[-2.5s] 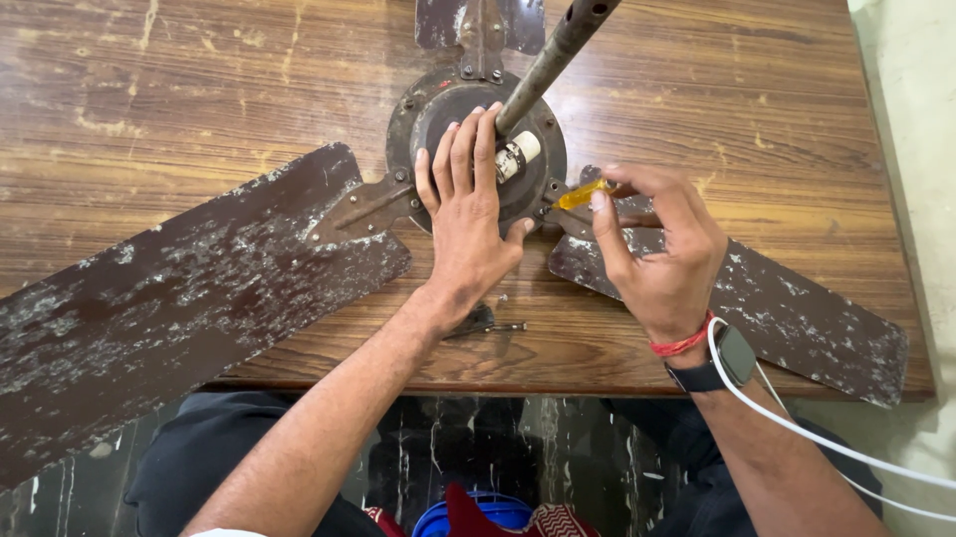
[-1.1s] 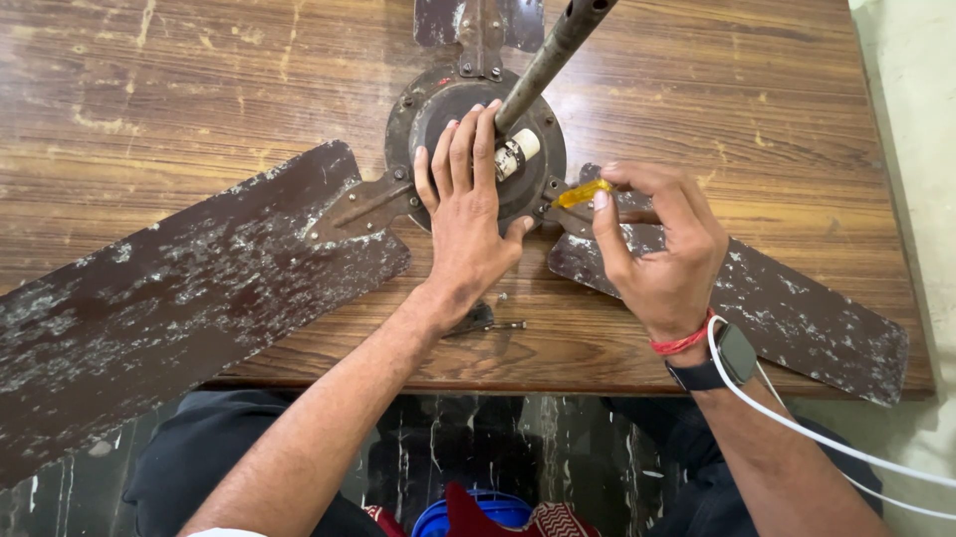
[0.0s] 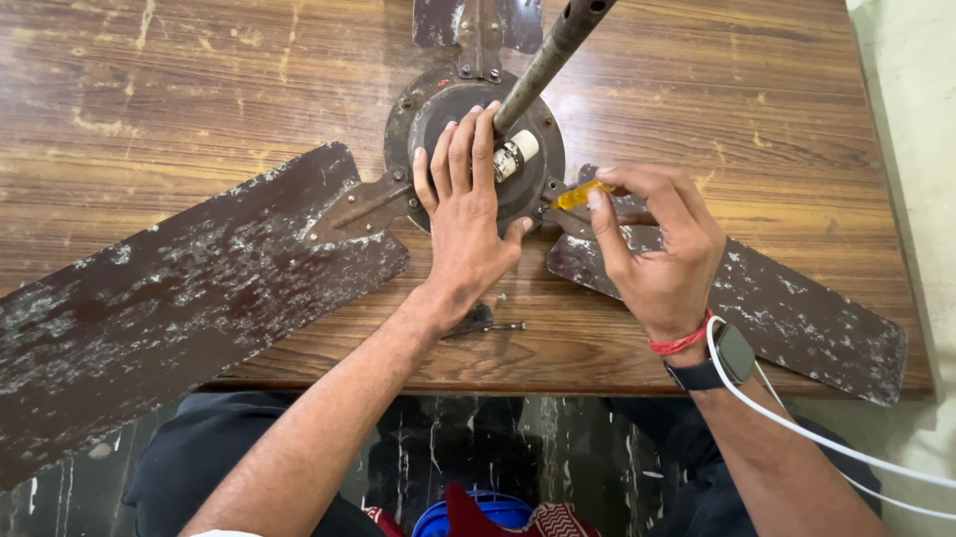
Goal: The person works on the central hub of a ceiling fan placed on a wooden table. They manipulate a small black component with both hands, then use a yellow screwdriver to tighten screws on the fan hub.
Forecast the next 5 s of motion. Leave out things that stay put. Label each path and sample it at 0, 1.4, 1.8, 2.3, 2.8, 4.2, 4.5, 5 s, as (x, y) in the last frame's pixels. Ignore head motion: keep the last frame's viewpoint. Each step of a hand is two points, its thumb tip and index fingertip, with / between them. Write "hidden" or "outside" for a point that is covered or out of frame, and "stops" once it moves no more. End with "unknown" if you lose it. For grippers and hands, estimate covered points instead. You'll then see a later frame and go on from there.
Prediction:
yellow screwdriver: (575, 195) (577, 194) (579, 194) (577, 194) (575, 193) (579, 225) hidden hidden
left hand: (526, 226)/(484, 111) (526, 226)/(483, 110) (526, 225)/(483, 111) (526, 225)/(483, 111) (542, 214)/(475, 107) (527, 214)/(481, 106) stops
right hand: (594, 192)/(606, 175) (592, 194)/(607, 171) (598, 196)/(601, 172) (593, 195)/(595, 173) (593, 196)/(598, 173) (548, 234)/(550, 219) (526, 303)/(518, 286) (523, 305)/(524, 287)

